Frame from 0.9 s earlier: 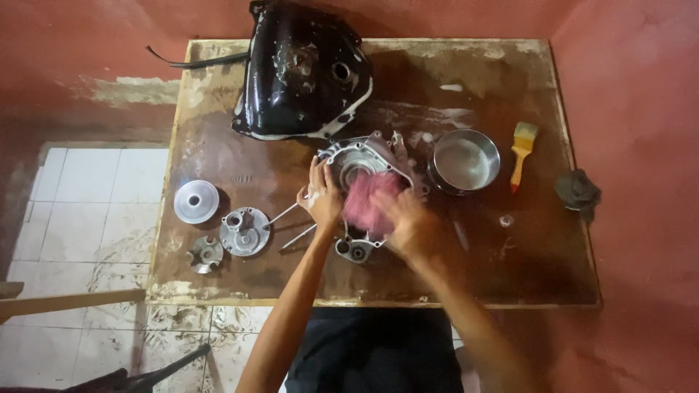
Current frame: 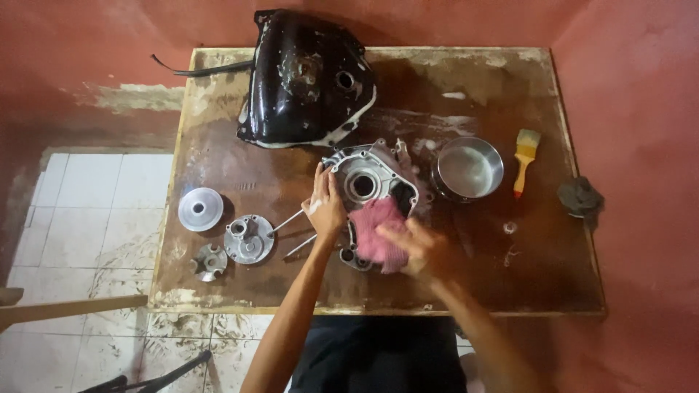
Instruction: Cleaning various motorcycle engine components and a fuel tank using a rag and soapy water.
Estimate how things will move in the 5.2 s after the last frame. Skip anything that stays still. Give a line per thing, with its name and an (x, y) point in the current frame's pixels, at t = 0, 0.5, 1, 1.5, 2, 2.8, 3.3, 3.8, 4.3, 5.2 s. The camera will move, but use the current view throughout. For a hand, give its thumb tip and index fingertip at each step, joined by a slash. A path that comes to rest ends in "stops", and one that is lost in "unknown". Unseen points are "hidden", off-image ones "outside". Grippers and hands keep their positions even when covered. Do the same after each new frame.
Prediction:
pink rag: (378, 231) (411, 198) (421, 200) (374, 172) (403, 156) (385, 152) (402, 176) (398, 151) (381, 136) (395, 150)
silver engine crankcase half with long studs: (369, 203) (370, 207) (381, 209) (384, 213) (384, 209) (381, 211) (383, 209) (382, 208) (383, 204) (382, 210)
left hand: (331, 181)/(330, 167) (337, 177)/(336, 165) (343, 187)/(341, 176) (346, 188)/(341, 179) (345, 187)/(340, 173) (343, 187)/(338, 176) (344, 185)/(341, 175) (344, 180)/(341, 171) (344, 181)/(342, 170) (342, 187)/(339, 174)
right hand: (401, 217)/(407, 192) (416, 211)/(425, 189) (422, 223)/(428, 199) (391, 177)/(400, 151) (431, 145)/(431, 163) (391, 139)/(391, 135) (404, 170)/(417, 153) (393, 149)/(389, 142) (380, 145)/(378, 130) (402, 155)/(401, 159)

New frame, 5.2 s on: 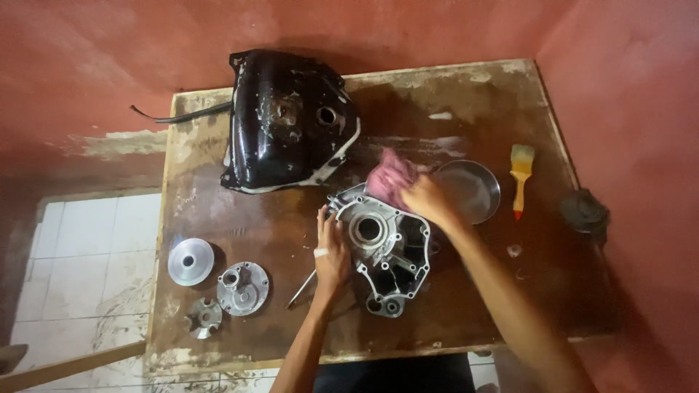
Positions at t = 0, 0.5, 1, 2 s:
pink rag: (391, 179) (438, 210) (392, 185) (366, 178)
right hand: (399, 185)/(398, 187) (439, 211)/(431, 206) (400, 194)/(386, 182) (374, 184)/(375, 180)

